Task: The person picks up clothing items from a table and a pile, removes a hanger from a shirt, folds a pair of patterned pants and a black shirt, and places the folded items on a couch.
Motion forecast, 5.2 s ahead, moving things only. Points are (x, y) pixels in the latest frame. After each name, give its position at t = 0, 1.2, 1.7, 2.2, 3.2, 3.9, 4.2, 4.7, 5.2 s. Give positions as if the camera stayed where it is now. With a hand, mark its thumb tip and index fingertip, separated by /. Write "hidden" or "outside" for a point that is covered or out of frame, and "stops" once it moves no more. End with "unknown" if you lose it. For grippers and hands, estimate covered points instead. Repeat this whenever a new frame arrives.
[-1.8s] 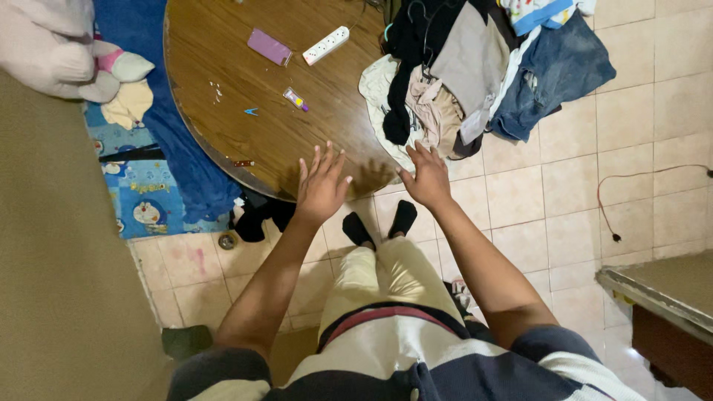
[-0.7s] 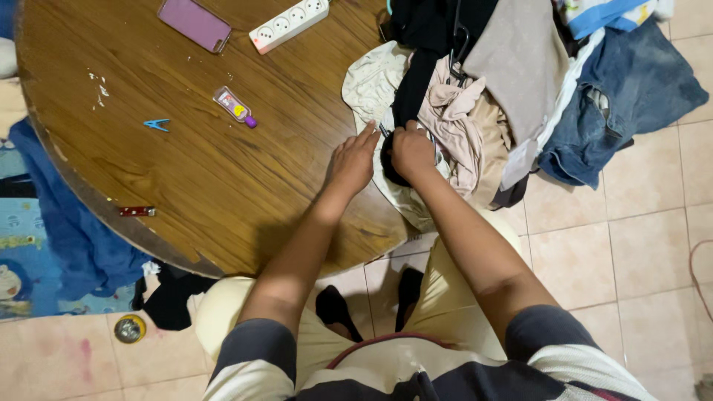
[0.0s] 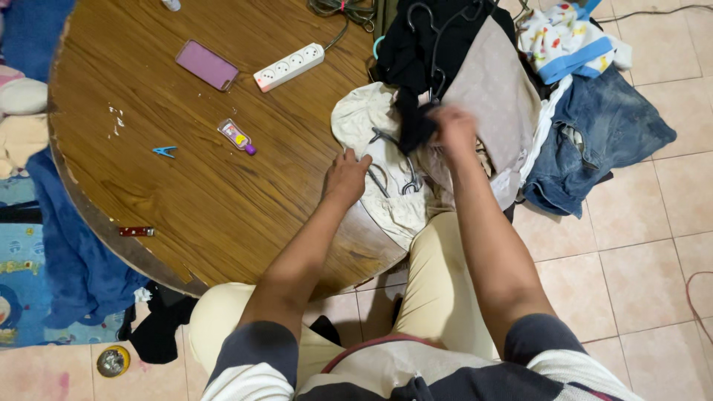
cream patterned pants: (379, 162) (359, 182) (355, 185) (362, 214) (355, 226) (361, 200) (363, 198) (364, 180) (364, 180)
black plastic hanger: (390, 165) (344, 163) (350, 166) (365, 131) (320, 148) (276, 143) (284, 152) (263, 150) (308, 112)
left hand: (357, 173)/(367, 164) (329, 189)/(326, 178) (352, 227)/(340, 207) (331, 203)/(332, 191) (309, 170)/(306, 157) (266, 169)/(271, 159) (275, 179)/(280, 173) (252, 174)/(251, 168) (300, 147)/(292, 130)
right hand: (436, 109)/(434, 106) (364, 152)/(374, 141) (359, 192)/(369, 188) (355, 138)/(357, 142) (338, 147)/(331, 148) (345, 160)/(344, 144) (347, 172)/(348, 165) (390, 140)/(393, 132) (403, 130)/(394, 139)

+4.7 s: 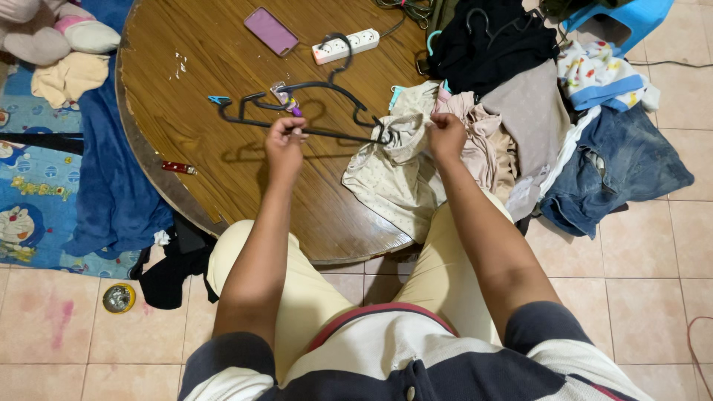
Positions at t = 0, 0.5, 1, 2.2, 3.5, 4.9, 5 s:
cream patterned pants: (394, 169) (394, 169) (394, 169) (394, 169) (401, 161) (381, 157) (381, 159)
black plastic hanger: (312, 109) (358, 82) (535, 114) (602, 175) stops
left hand: (300, 126)/(301, 120) (352, 106)/(348, 90) (506, 163)/(517, 154) (520, 171)/(526, 170) (360, 161)/(361, 147) (321, 148)/(316, 113) (324, 145)/(321, 110)
right hand: (429, 123)/(433, 117) (448, 109)/(437, 118) (559, 168)/(551, 164) (534, 173)/(540, 169) (463, 150)/(469, 142) (425, 187)/(434, 169) (427, 192)/(429, 181)

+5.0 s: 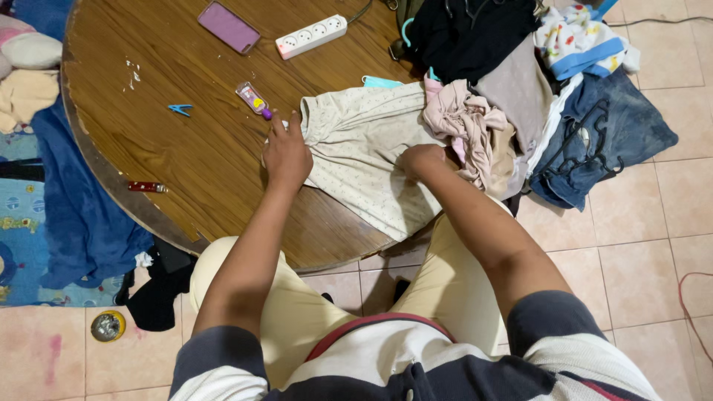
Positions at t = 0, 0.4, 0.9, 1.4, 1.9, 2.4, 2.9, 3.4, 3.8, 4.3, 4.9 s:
cream patterned pants: (362, 154) (360, 150) (360, 140) (352, 145) (334, 148) (339, 149) (351, 164) (334, 152) (325, 151) (340, 169) (310, 165)
left hand: (299, 147)/(291, 110) (359, 206)/(359, 182) (292, 124)/(291, 118) (340, 154)/(346, 145) (295, 133)/(277, 116) (305, 155)/(300, 138) (359, 164)/(352, 125) (291, 113)/(292, 113) (272, 115)/(269, 107) (342, 159)/(327, 119) (284, 128)/(274, 116)
right hand: (413, 183)/(414, 170) (406, 182)/(417, 182) (375, 96)/(379, 103) (355, 165)/(354, 144) (390, 148)/(389, 134) (415, 125)/(414, 122) (376, 137)/(372, 126) (392, 138)/(393, 124) (405, 128)/(406, 127) (320, 136)/(319, 128) (274, 145)/(264, 124)

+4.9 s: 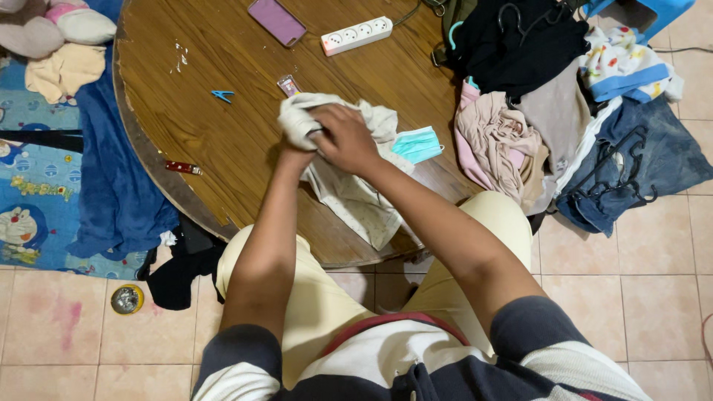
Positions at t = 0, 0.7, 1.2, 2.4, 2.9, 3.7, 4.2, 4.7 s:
cream patterned pants: (345, 162) (320, 132) (336, 144) (404, 142) (387, 145) hidden hidden hidden
light blue face mask: (417, 145) (395, 157) hidden hidden hidden outside stops
left hand: (325, 123)/(316, 110) (305, 102)/(285, 88) (357, 139)/(337, 106) (351, 158)/(354, 147) (301, 129)/(310, 129) unknown
right hand: (318, 139)/(311, 117) (404, 155)/(408, 148) (383, 106)/(394, 86) (372, 168)/(355, 140) (424, 139)/(432, 130) unknown

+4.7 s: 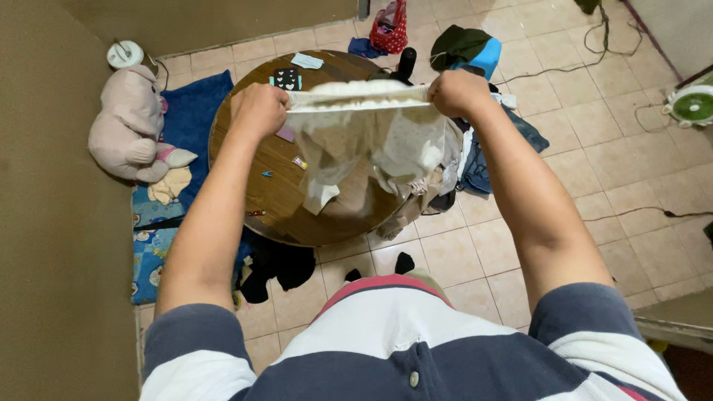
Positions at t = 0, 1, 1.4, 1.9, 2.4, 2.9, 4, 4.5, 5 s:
cream patterned pants: (365, 136) (367, 136) (360, 137) (353, 136) (348, 143) (355, 138) (357, 147) (339, 126) (339, 135)
left hand: (279, 100)/(289, 96) (309, 100)/(306, 94) (301, 93)/(297, 81) (285, 89)/(289, 80) (286, 84)/(297, 82) (322, 108)/(332, 103) (350, 112)/(348, 90) (309, 80)/(314, 63) (299, 84)/(306, 69)
right hand: (439, 99)/(433, 101) (434, 91)/(441, 82) (425, 102)/(435, 91) (424, 88)/(417, 79) (403, 95)/(364, 101) (399, 120)/(377, 67) (360, 98)/(369, 76) (385, 83)/(394, 76) (363, 77)/(363, 62)

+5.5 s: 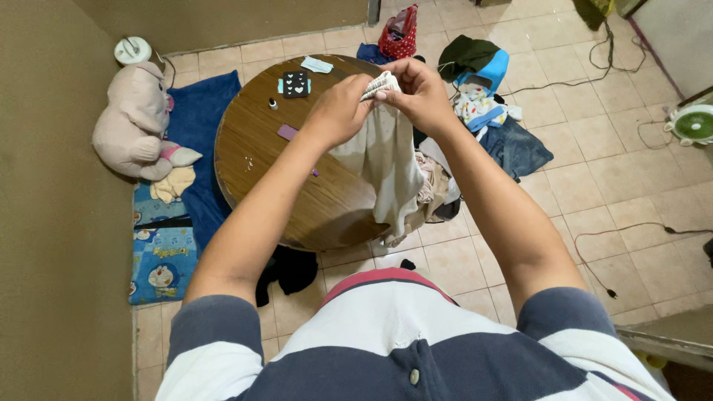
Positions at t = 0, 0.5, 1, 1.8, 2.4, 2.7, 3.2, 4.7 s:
cream patterned pants: (384, 154) (363, 143) (357, 125) (347, 110) (344, 124) (337, 119) (338, 122) (343, 117)
left hand: (375, 101)/(370, 88) (357, 87)/(359, 70) (289, 63)/(280, 47) (287, 53)/(279, 37) (293, 57)/(285, 44) (292, 60)/(293, 39) (295, 66)/(291, 47) (293, 68)/(292, 43)
right hand: (382, 93)/(382, 71) (399, 164)/(395, 157) (413, 118)/(414, 115) (410, 118)/(410, 114) (401, 133)/(405, 132) (398, 126)/(395, 130) (407, 120)/(407, 121) (416, 110)/(419, 117)

